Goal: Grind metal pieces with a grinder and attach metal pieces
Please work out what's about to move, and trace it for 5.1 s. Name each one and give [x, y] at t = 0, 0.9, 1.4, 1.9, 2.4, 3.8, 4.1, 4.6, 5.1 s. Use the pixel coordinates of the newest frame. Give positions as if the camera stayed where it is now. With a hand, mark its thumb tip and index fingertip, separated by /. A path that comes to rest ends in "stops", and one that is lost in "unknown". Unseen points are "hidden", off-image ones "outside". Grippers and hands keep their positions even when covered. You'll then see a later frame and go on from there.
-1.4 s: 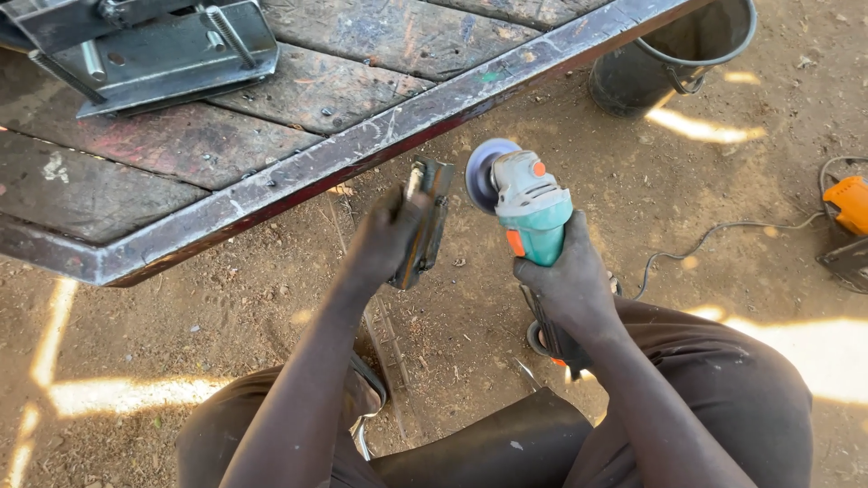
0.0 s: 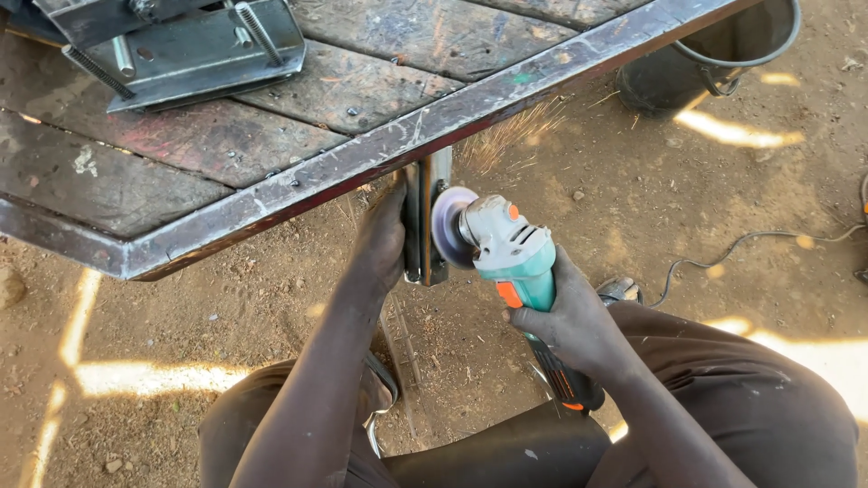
welded angle-iron bracket: [427, 217] [424, 220] [431, 217] [430, 221] [431, 227] [428, 231] [430, 231] [426, 238] [417, 225]
left hand: [400, 178]/[422, 195] [401, 175]/[419, 189] [416, 168]/[437, 187] [402, 173]/[422, 200] [404, 172]/[425, 206] [409, 205]/[425, 223] [407, 210]/[425, 219] [396, 214]/[409, 224] [389, 208]/[406, 209]
right hand: [494, 315]/[520, 257] [495, 318]/[520, 260] [507, 303]/[532, 255] [503, 325]/[509, 284] [510, 319]/[508, 283] [509, 302]/[539, 258] [510, 309]/[535, 261] [510, 306]/[535, 261] [510, 304]/[542, 257]

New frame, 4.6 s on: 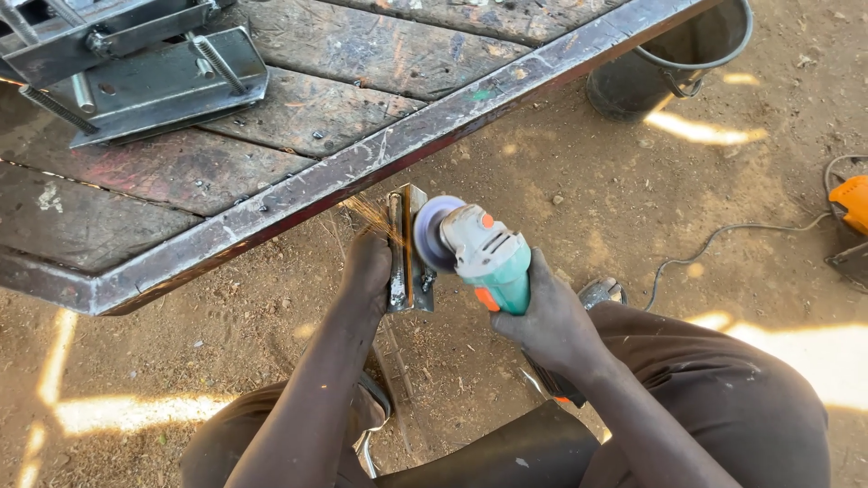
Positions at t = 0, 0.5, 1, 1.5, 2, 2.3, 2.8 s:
teal angle grinder: [503, 278] [507, 276] [519, 287] [494, 284] [491, 289] stops
welded angle-iron bracket: [410, 249] [400, 238] [389, 237] [401, 243] stops
left hand: [378, 228]/[392, 236] [371, 222]/[388, 222] [361, 221]/[380, 225] [368, 238]/[385, 239] [367, 236]/[385, 238] [369, 239]/[384, 240] [375, 239]/[389, 244]
right hand: [492, 314]/[515, 268] [492, 312]/[521, 264] [496, 302]/[504, 289] [481, 317]/[516, 279] stops

